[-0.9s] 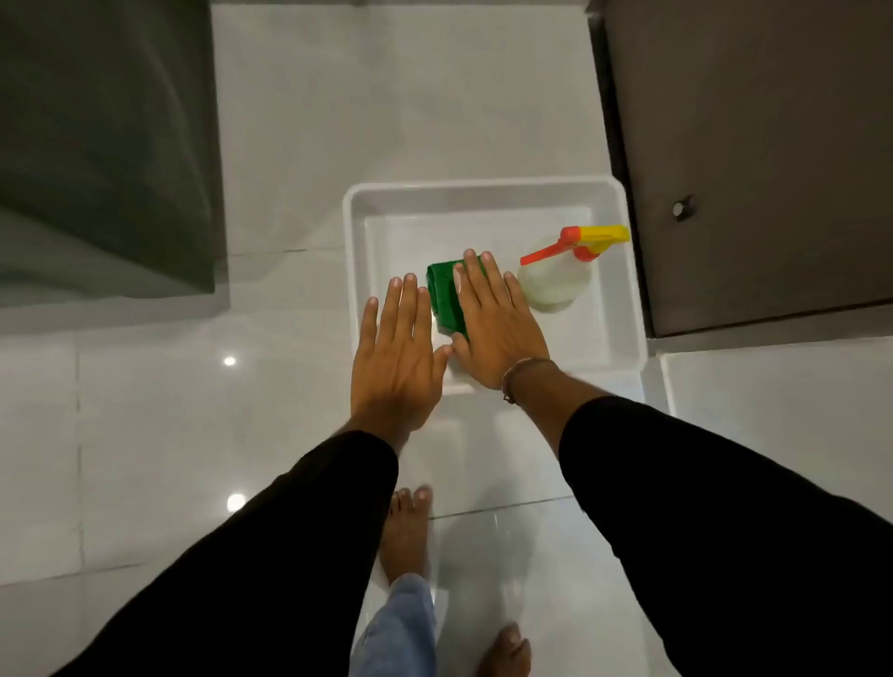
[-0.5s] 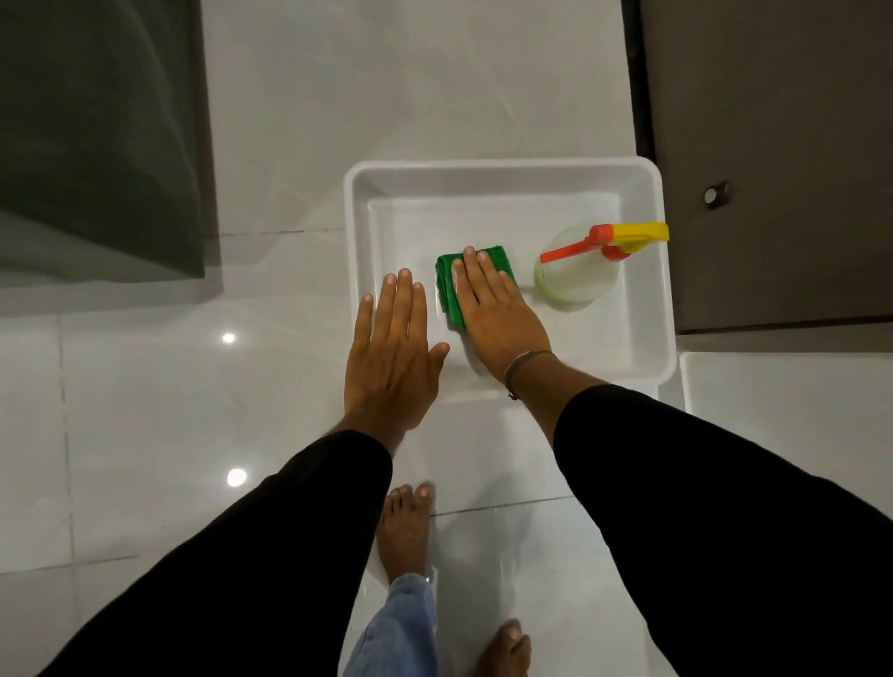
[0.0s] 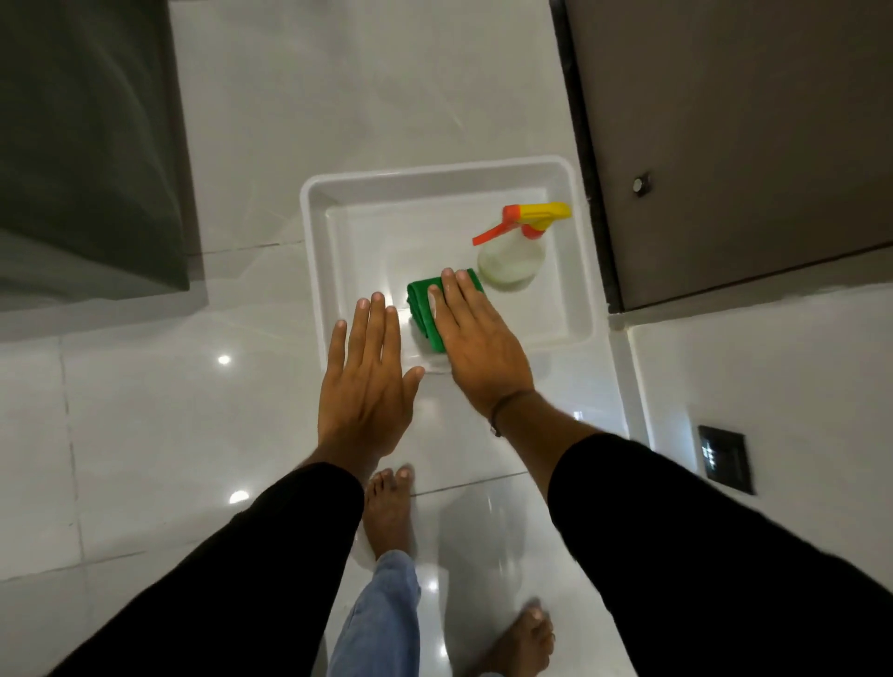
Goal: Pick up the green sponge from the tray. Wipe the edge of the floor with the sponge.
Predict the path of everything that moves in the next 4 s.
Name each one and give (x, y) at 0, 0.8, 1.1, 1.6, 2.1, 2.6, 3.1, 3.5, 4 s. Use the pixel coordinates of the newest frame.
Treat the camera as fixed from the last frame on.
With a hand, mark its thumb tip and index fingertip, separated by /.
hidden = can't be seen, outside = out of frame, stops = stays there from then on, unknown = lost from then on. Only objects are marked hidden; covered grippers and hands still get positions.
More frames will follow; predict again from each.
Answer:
green sponge cloth: (446, 310) (591, 503) (592, 436) (589, 417) (601, 400) (623, 510) (619, 492) (600, 397) (629, 544)
left hand: (420, 368)/(385, 312) (560, 504)/(539, 458) (549, 469)/(531, 432) (538, 443)/(526, 410) stops
right hand: (466, 339)/(449, 291) (602, 522)/(593, 483) (605, 453)/(595, 421) (569, 434)/(588, 401) (593, 411)/(602, 385) (612, 521)/(627, 498) (604, 495)/(619, 472) (597, 410)/(606, 382) (612, 545)/(631, 520)

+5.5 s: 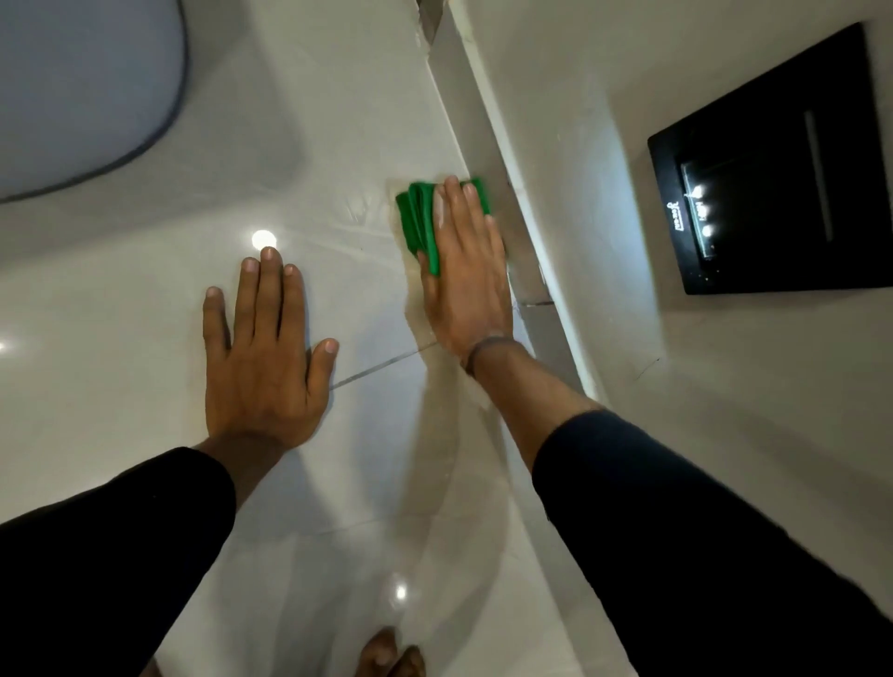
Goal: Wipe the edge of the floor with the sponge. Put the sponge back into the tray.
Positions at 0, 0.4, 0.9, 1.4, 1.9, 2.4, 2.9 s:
green sponge cloth: (445, 226) (538, 473) (444, 220) (550, 501) (471, 542) hidden hidden
left hand: (319, 337)/(276, 267) (318, 338)/(275, 268) (320, 338)/(275, 267) (320, 339)/(275, 268) outside unknown
right hand: (442, 257)/(450, 191) (519, 503)/(540, 445) (470, 270)/(457, 200) (559, 542)/(553, 472) (499, 609)/(484, 427) unknown

